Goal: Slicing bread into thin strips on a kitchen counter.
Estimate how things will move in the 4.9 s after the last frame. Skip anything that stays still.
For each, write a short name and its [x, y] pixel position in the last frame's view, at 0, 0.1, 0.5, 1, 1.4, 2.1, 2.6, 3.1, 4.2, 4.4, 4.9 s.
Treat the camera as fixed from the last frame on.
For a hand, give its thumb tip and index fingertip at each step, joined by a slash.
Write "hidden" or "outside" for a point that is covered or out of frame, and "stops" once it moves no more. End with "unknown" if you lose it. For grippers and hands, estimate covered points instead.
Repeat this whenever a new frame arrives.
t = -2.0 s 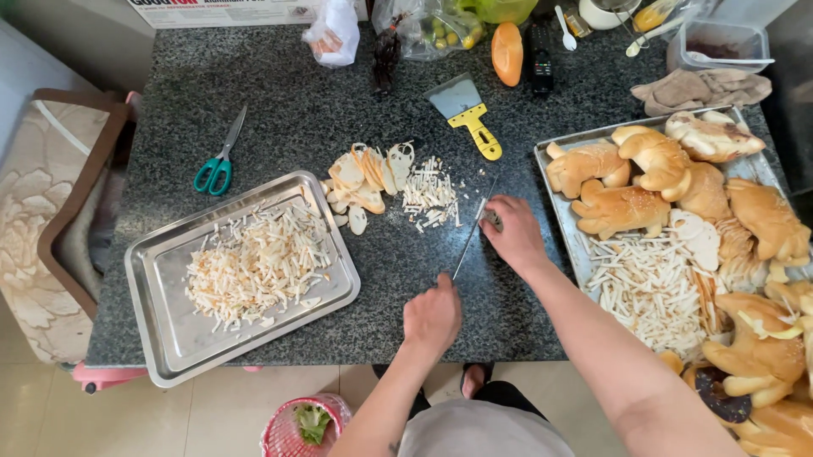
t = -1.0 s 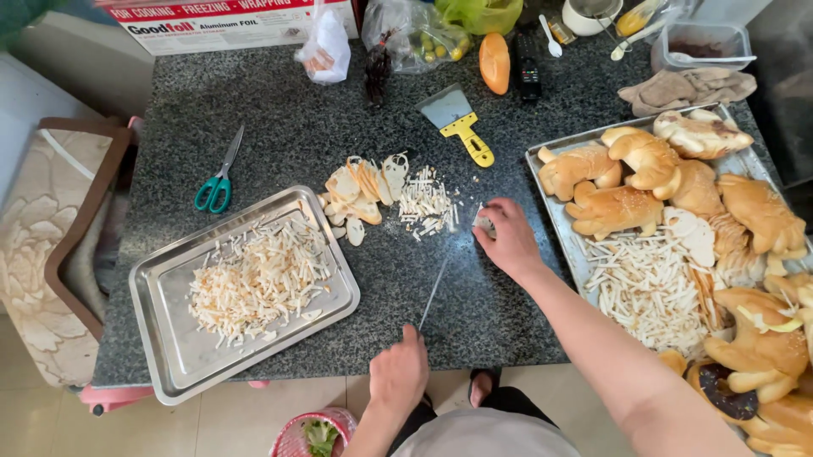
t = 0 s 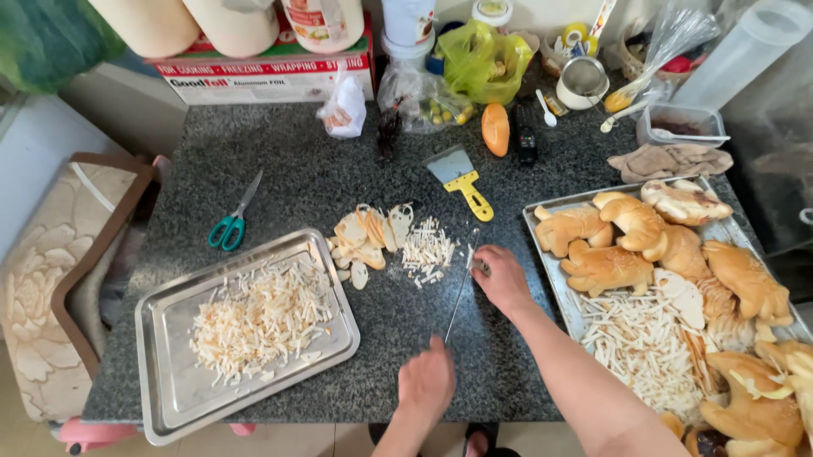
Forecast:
long thin knife: [457, 302] [452, 315] [450, 331] [457, 294] [458, 298] [455, 315] [449, 301] [455, 300] [440, 310] [455, 302] [461, 293]
left hand: [443, 359]/[435, 359] [440, 370]/[429, 365] [432, 387]/[420, 383] [443, 348]/[431, 349] [445, 348]/[434, 350] [437, 372]/[427, 373] [435, 353]/[424, 354] [441, 350]/[430, 353] [426, 368]/[415, 368] [440, 355]/[429, 358] [444, 351]/[435, 350]

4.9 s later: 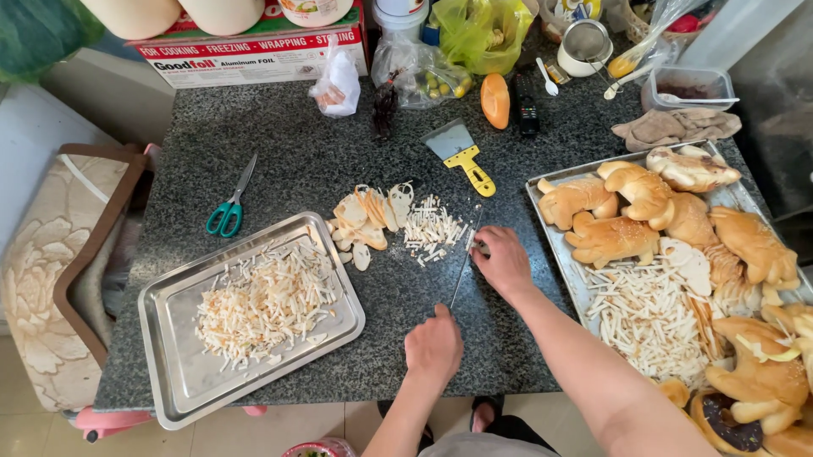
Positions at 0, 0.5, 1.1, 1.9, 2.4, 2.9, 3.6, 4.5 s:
long thin knife: [462, 269] [457, 281] [459, 284] [456, 304] [446, 323] [463, 284] [458, 300] [464, 291]
left hand: [446, 327]/[438, 326] [441, 341]/[433, 341] [446, 336]/[434, 339] [439, 359]/[428, 354] [431, 378]/[420, 379] [450, 337]/[437, 339] [442, 354]/[432, 355] [451, 345]/[438, 347]

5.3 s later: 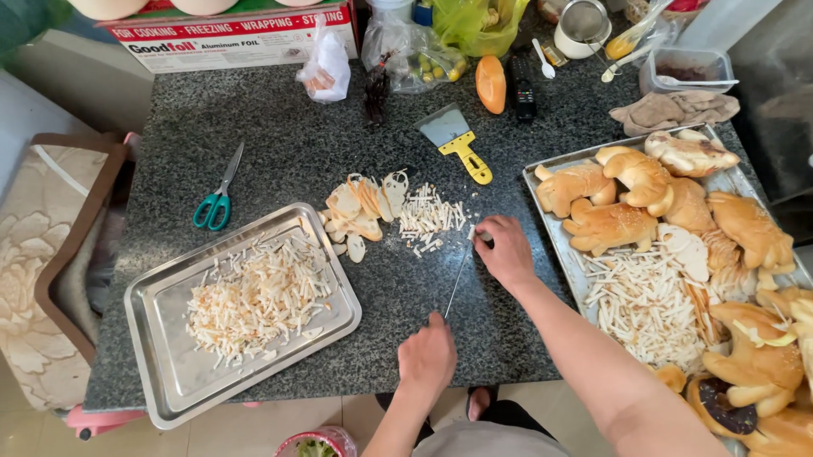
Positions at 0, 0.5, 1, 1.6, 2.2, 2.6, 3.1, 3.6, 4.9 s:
long thin knife: [459, 277] [447, 279] [456, 281] [462, 270] [440, 278] [463, 276] [463, 284] [459, 296] [465, 285]
left hand: [444, 334]/[432, 335] [434, 335]/[423, 336] [442, 332]/[431, 334] [448, 325]/[437, 327] [428, 333]/[418, 336] [441, 337]/[435, 327] [450, 334]/[439, 339] [446, 349]/[435, 351] [451, 335]/[439, 339]

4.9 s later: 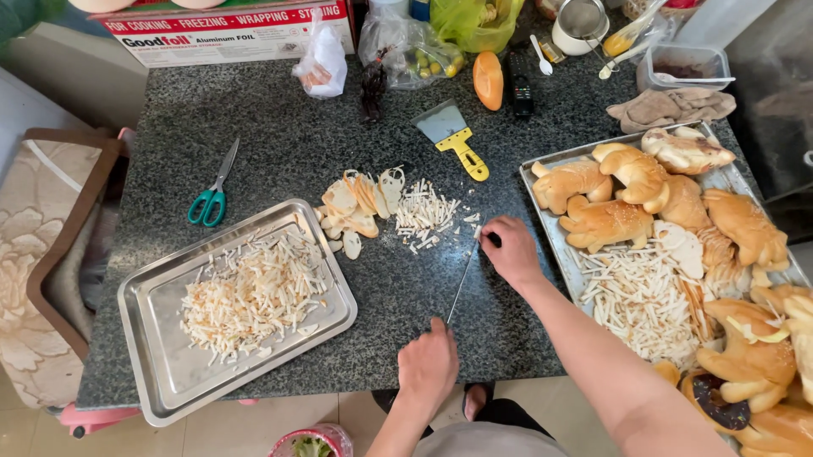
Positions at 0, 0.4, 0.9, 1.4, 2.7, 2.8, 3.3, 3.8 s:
long thin knife: [461, 283] [457, 294] [451, 300] [464, 282] [464, 282] [466, 283] [462, 283] [448, 304]
left hand: [447, 333]/[436, 337] [442, 344]/[432, 349] [435, 355]/[424, 356] [450, 333]/[438, 336] [447, 337]/[435, 335] [449, 335]/[437, 336] [445, 337]/[433, 335] [430, 359]/[419, 357]

